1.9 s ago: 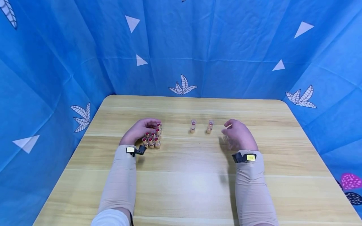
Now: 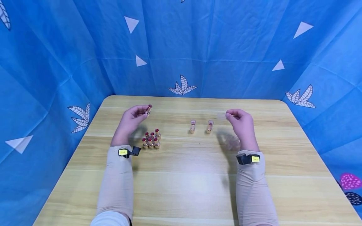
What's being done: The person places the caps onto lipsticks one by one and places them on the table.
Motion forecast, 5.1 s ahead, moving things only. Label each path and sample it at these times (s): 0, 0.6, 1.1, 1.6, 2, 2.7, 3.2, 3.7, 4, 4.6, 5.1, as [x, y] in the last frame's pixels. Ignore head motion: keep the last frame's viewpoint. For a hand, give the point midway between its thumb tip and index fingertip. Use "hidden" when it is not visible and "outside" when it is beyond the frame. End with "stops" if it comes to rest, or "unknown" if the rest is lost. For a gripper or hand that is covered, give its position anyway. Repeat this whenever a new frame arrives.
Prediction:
gold lipstick with red tip: [148, 110] [160, 110] [169, 114] [177, 118] [179, 119] [182, 120] stops
clear lipstick cap: [223, 117] [218, 112] [209, 111] [200, 114] [194, 116] [190, 119] [188, 120] stops
left hand: [145, 111] [156, 111] [166, 114] [173, 117] [176, 118] [179, 120] [180, 120] [180, 120] [181, 121] [181, 122] [183, 124]
right hand: [225, 113] [222, 109] [213, 109] [204, 111] [199, 113] [194, 116] [192, 117] [191, 117] [191, 117] [190, 117] [188, 119]

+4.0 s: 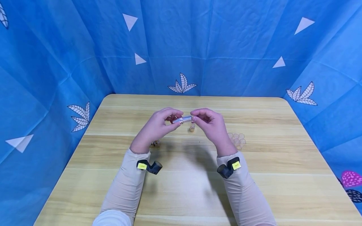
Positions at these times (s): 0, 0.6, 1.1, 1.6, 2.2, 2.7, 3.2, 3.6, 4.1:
clear lipstick cap: [187, 119] [187, 119] [186, 120] [187, 112] [182, 116] [181, 120] stops
right hand: [190, 116] [189, 116] [187, 118] [207, 107] [215, 105] [215, 105] [217, 105] stops

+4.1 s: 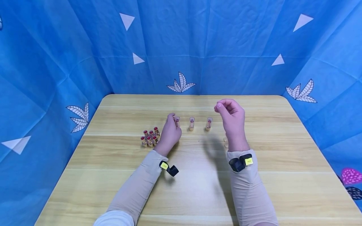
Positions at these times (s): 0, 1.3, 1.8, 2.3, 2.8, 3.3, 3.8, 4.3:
left hand: [173, 120] [134, 132] [140, 135] [142, 135] [143, 134] [143, 134] [143, 132] [143, 130]
right hand: [217, 103] [248, 129] [242, 132] [241, 132] [240, 133] [239, 134] [239, 133] [238, 131]

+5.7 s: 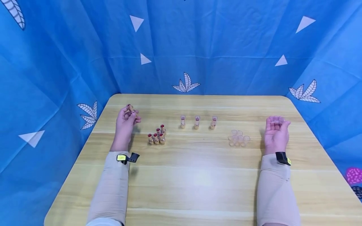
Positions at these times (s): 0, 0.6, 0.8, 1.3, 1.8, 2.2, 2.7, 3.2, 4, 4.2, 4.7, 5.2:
gold lipstick with red tip: [131, 110] [156, 104] [162, 104] [177, 108] [191, 114] [193, 115] [194, 116] [194, 117] [195, 116] [197, 116] [217, 110] [215, 123]
clear lipstick cap: [279, 121] [263, 105] [249, 102] [228, 104] [217, 107] [210, 109] [203, 112] [201, 113] [200, 113] [203, 113] [223, 108] [218, 118]
left hand: [131, 110] [154, 104] [161, 104] [175, 109] [188, 116] [191, 118] [192, 117] [193, 117] [193, 116] [185, 112] [145, 103] [141, 107]
right hand: [284, 120] [270, 104] [257, 100] [233, 100] [223, 102] [216, 103] [208, 105] [206, 107] [206, 107] [209, 106] [229, 102] [220, 112]

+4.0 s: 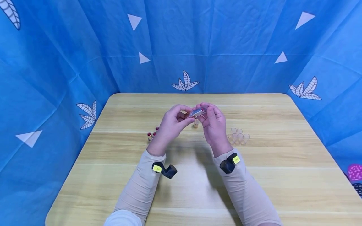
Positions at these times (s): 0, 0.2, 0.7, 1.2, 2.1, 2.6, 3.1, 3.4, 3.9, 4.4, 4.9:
gold lipstick with red tip: [193, 114] [195, 114] [215, 109] [213, 122] [212, 130] [210, 132] stops
clear lipstick cap: [199, 112] [201, 111] [221, 106] [217, 117] [214, 125] [212, 127] stops
left hand: [191, 115] [183, 111] [143, 102] [139, 106] [144, 113] [150, 119] [148, 119] [144, 120] [148, 134] [150, 138] [149, 139]
right hand: [204, 105] [207, 104] [228, 100] [218, 111] [211, 124] [210, 124] [216, 119] [247, 117] [249, 135] [243, 138] [243, 138]

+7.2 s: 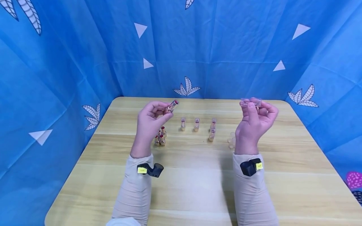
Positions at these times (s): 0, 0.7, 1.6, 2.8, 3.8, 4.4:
gold lipstick with red tip: [171, 107] [190, 114] [193, 117] [192, 116] [191, 116] [201, 114]
clear lipstick cap: [251, 103] [226, 105] [209, 108] [202, 111] [198, 111] [207, 109]
left hand: [167, 109] [185, 116] [190, 118] [189, 118] [188, 118] [161, 108]
right hand: [256, 102] [231, 104] [213, 109] [205, 111] [202, 111] [211, 109]

